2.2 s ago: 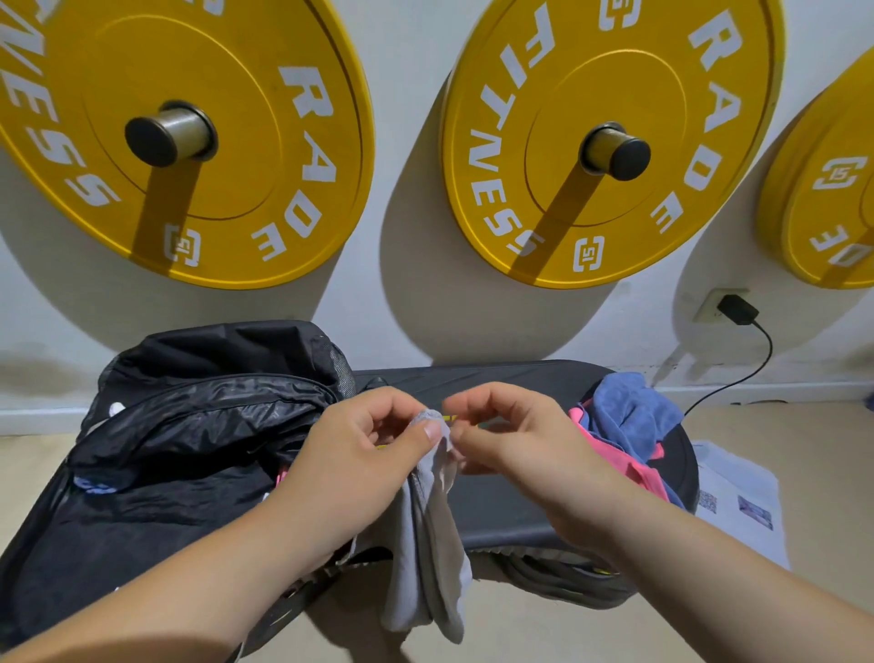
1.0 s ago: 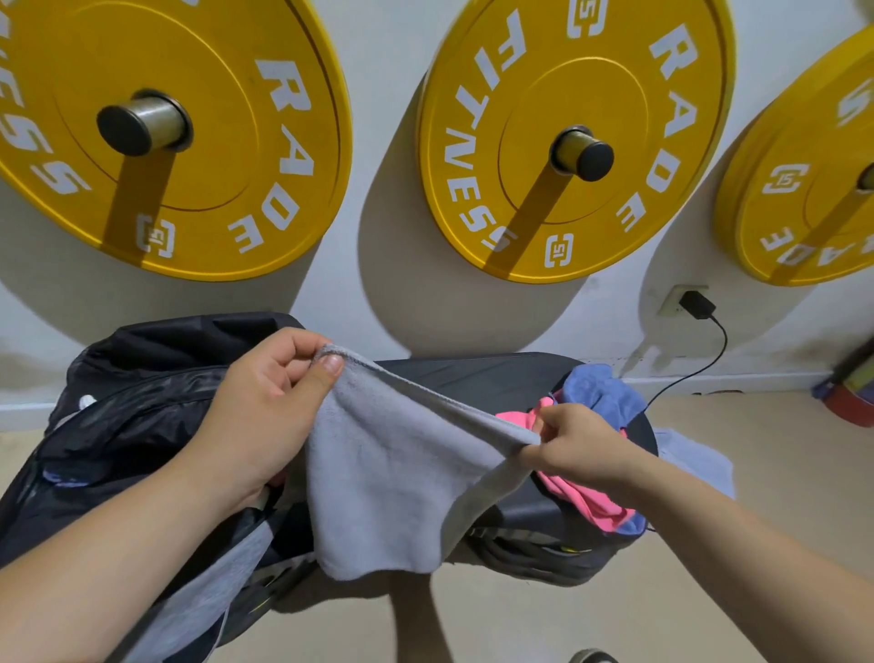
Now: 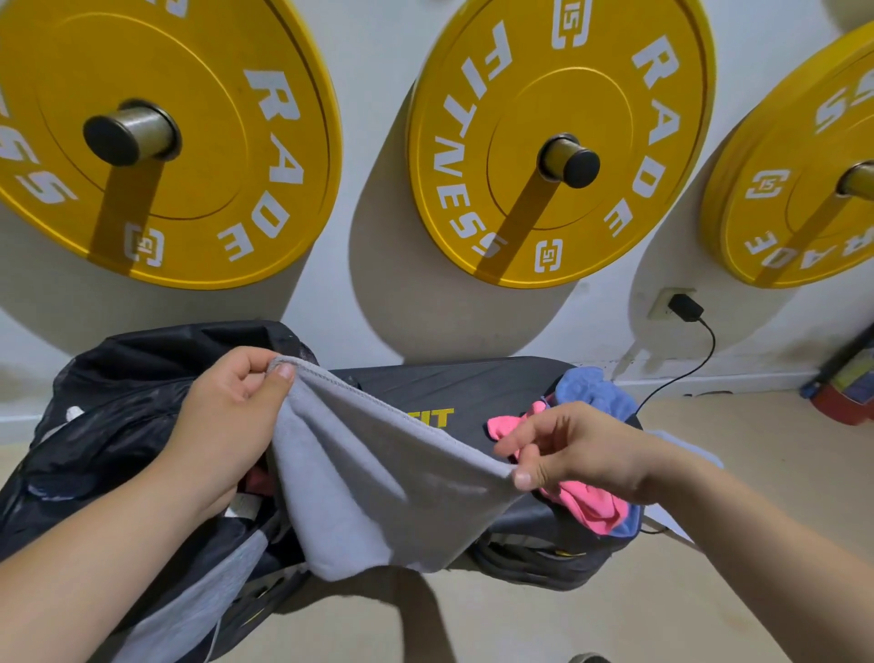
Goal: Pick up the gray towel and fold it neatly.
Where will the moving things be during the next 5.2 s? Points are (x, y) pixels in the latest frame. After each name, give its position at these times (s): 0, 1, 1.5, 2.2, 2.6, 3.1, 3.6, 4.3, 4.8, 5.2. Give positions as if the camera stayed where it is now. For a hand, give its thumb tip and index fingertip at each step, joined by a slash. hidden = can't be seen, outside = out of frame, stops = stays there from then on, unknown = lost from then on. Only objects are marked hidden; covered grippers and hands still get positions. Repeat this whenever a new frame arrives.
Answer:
gray towel: (385, 472) (422, 461) (387, 470) (359, 473) (397, 472) (430, 467) (418, 478) (385, 512) (411, 480) (400, 461)
left hand: (289, 361)/(296, 366) (286, 382)/(301, 360) (285, 380)/(313, 367) (262, 373)/(286, 357) (273, 393)/(288, 365) (280, 378)/(301, 381) (377, 413)/(388, 425) (405, 447)/(406, 436) (365, 383)/(361, 389) (350, 376)/(347, 381)
right hand: (515, 484)/(499, 457) (534, 428)/(523, 396) (517, 445)/(516, 429) (487, 487)/(505, 479) (521, 405)/(524, 389) (538, 374)/(537, 395) (456, 410)/(467, 430) (418, 447)/(390, 449) (451, 417)/(424, 421) (444, 373)/(448, 382)

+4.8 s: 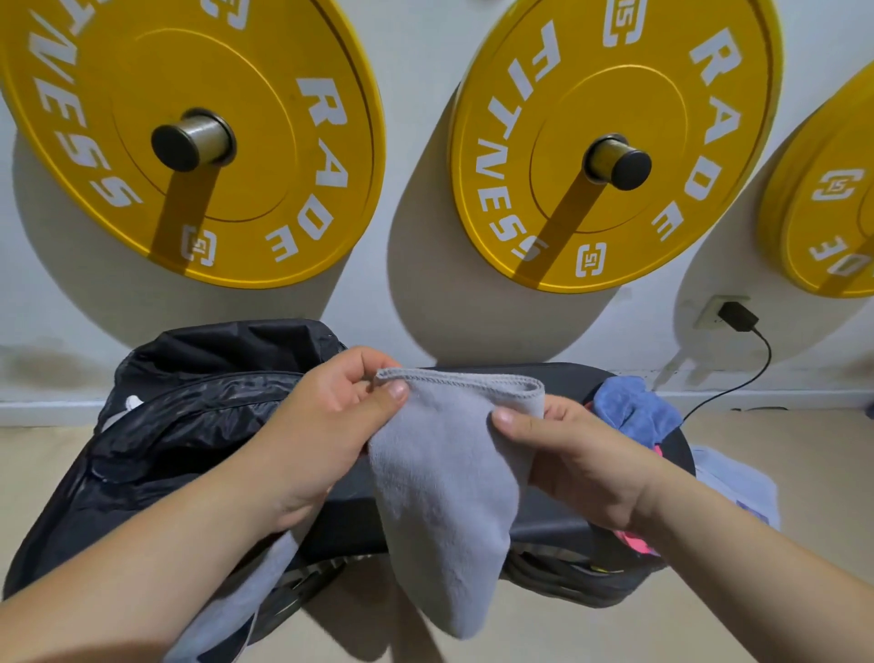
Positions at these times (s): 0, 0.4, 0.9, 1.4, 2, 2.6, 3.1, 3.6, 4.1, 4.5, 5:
gray towel: (451, 485) (438, 464) (440, 356) (429, 456) (428, 465) (429, 461) (430, 457) (430, 452) (422, 459) (420, 456) (414, 478)
left hand: (407, 385)/(403, 391) (390, 377)/(388, 383) (388, 391)/(396, 378) (391, 511)/(388, 514) (380, 516)/(373, 519) (386, 523)/(398, 521) (376, 533)/(393, 522) (382, 505)/(404, 488) (376, 513)/(396, 500) (372, 528)/(389, 508) (381, 491)/(376, 496)
right hand: (492, 423)/(464, 425) (485, 378)/(488, 387) (483, 386)/(485, 381) (462, 525)/(468, 523) (460, 517)/(477, 524) (466, 540)/(464, 528) (460, 495)/(471, 499) (463, 533)/(462, 509) (457, 475)/(471, 481) (462, 522)/(459, 501) (449, 486)/(453, 487)

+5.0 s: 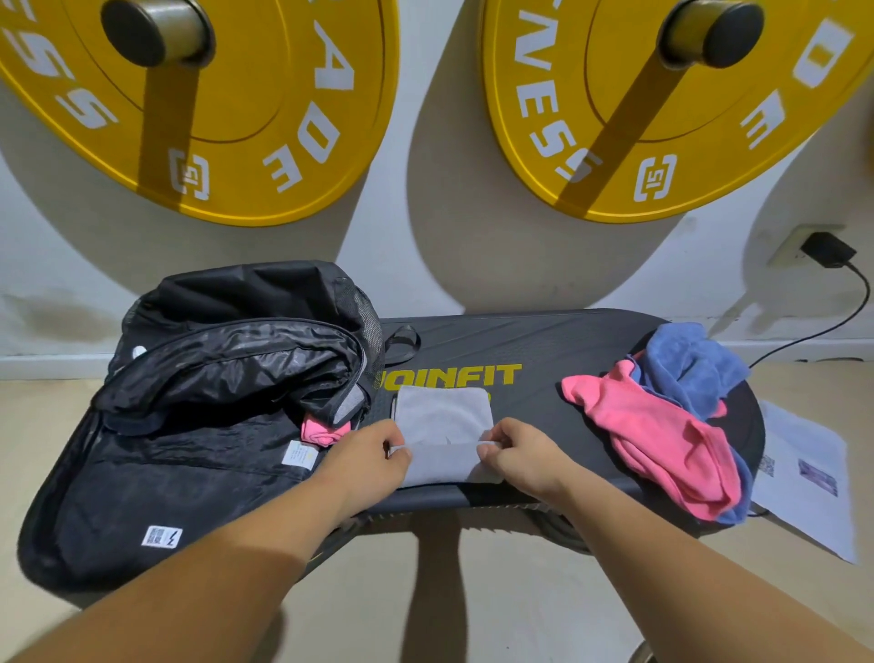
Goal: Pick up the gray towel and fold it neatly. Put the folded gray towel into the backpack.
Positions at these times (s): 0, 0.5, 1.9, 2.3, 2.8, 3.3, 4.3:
gray towel: (442, 435) (441, 425) (430, 457) (330, 470) (234, 451) (263, 416) (258, 432)
black and gray backpack: (212, 421) (212, 421) (212, 421) (212, 421) (224, 437) (226, 428) (220, 410)
left hand: (406, 449)/(400, 454) (411, 458)/(423, 432) (420, 476)/(423, 427) (345, 490)/(342, 463) (236, 453)/(228, 455) (261, 425)/(260, 420) (547, 457)/(545, 462)
right hand: (482, 444)/(485, 445) (469, 424)/(475, 424) (428, 409)/(447, 389) (330, 385)/(346, 380) (321, 418)/(327, 382) (308, 340)/(312, 338) (608, 409)/(603, 418)

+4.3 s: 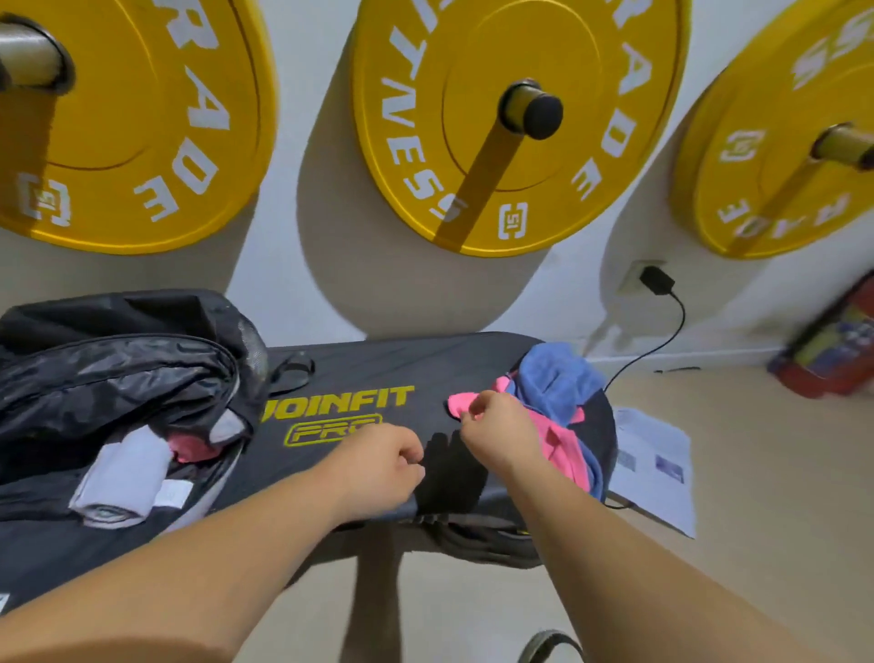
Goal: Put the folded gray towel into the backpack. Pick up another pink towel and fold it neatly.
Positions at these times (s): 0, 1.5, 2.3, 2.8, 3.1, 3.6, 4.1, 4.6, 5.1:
pink towel: (544, 437) (404, 367) (376, 506) (380, 477) (369, 522) (433, 457) (377, 481) (373, 517) (371, 523)
left hand: (417, 467)/(416, 472) (303, 345)/(323, 326) (362, 432)/(344, 436) (292, 447)/(288, 447) (345, 419)/(349, 430) (316, 459)/(293, 469) (322, 391)/(340, 395) (326, 403)/(356, 405) (322, 404)/(350, 418)
right hand: (476, 419)/(474, 429) (421, 179)/(401, 211) (427, 346)/(422, 375) (495, 351)/(487, 379) (340, 387)/(322, 421) (498, 343)/(473, 347) (350, 386)/(351, 392) (335, 400)/(335, 405) (335, 405)/(327, 416)

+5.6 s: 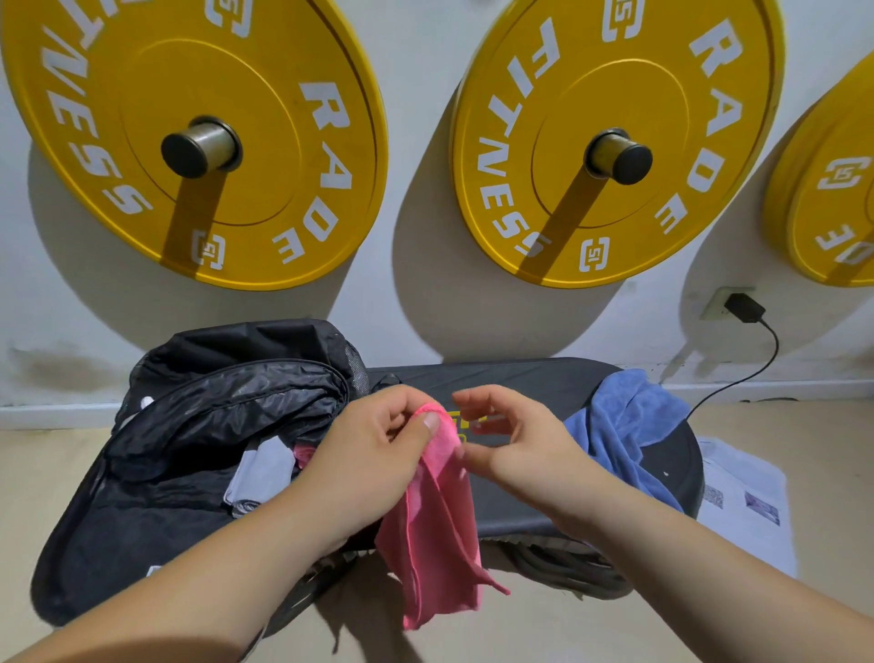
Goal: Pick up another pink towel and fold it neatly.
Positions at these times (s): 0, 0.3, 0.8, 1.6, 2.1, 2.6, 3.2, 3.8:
pink towel: (434, 522) (434, 488) (395, 518) (410, 491) (413, 465) (428, 456) (441, 451) (442, 487)
left hand: (430, 416)/(448, 427) (422, 377)/(426, 386) (411, 391)/(422, 393) (376, 376)/(391, 381) (315, 364)/(331, 367) (312, 364)/(327, 369) (326, 362)/(345, 365) (343, 363)/(357, 367)
right hand: (457, 451)/(446, 412) (445, 497)/(447, 455) (467, 514)/(438, 462) (507, 487)/(516, 476) (536, 442)/(539, 435) (559, 410)/(562, 414) (602, 379)/(599, 386) (576, 405)/(601, 420)

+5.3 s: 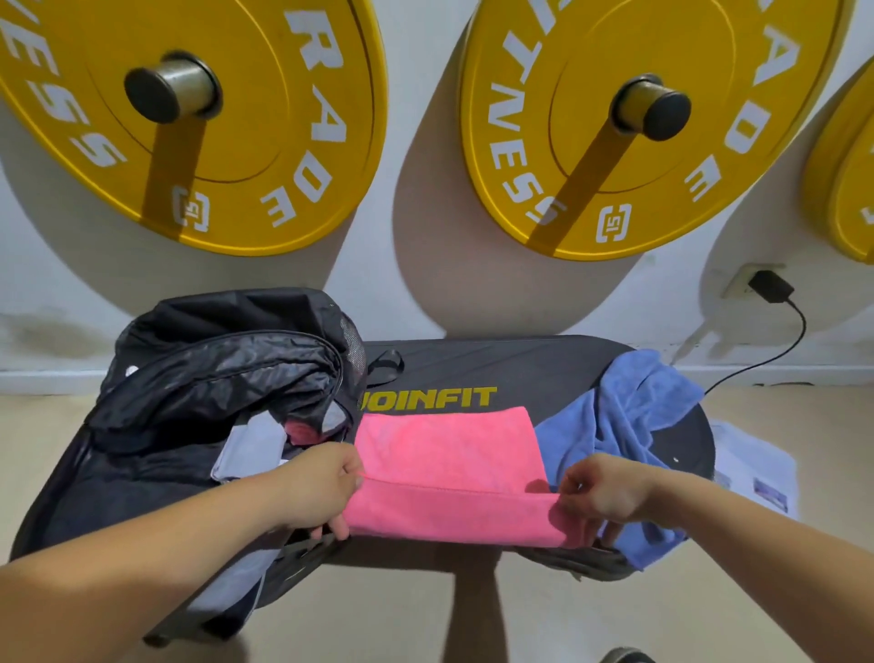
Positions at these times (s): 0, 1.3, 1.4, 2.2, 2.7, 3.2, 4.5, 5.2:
pink towel: (453, 478) (453, 451) (453, 442) (472, 405) (449, 426) (446, 423) (446, 420) (446, 415)
left hand: (353, 475)/(352, 486) (393, 417)/(398, 410) (391, 395)/(404, 388) (449, 444)/(434, 405) (409, 511)/(404, 490) (401, 480)/(406, 482) (407, 493)/(407, 491) (392, 469)/(407, 470)
right hand: (570, 504)/(567, 514) (507, 421)/(506, 410) (512, 420)/(509, 411) (508, 450)/(516, 460) (466, 468)/(490, 467) (444, 508)/(447, 477) (464, 482)/(471, 482) (472, 460)/(472, 452)

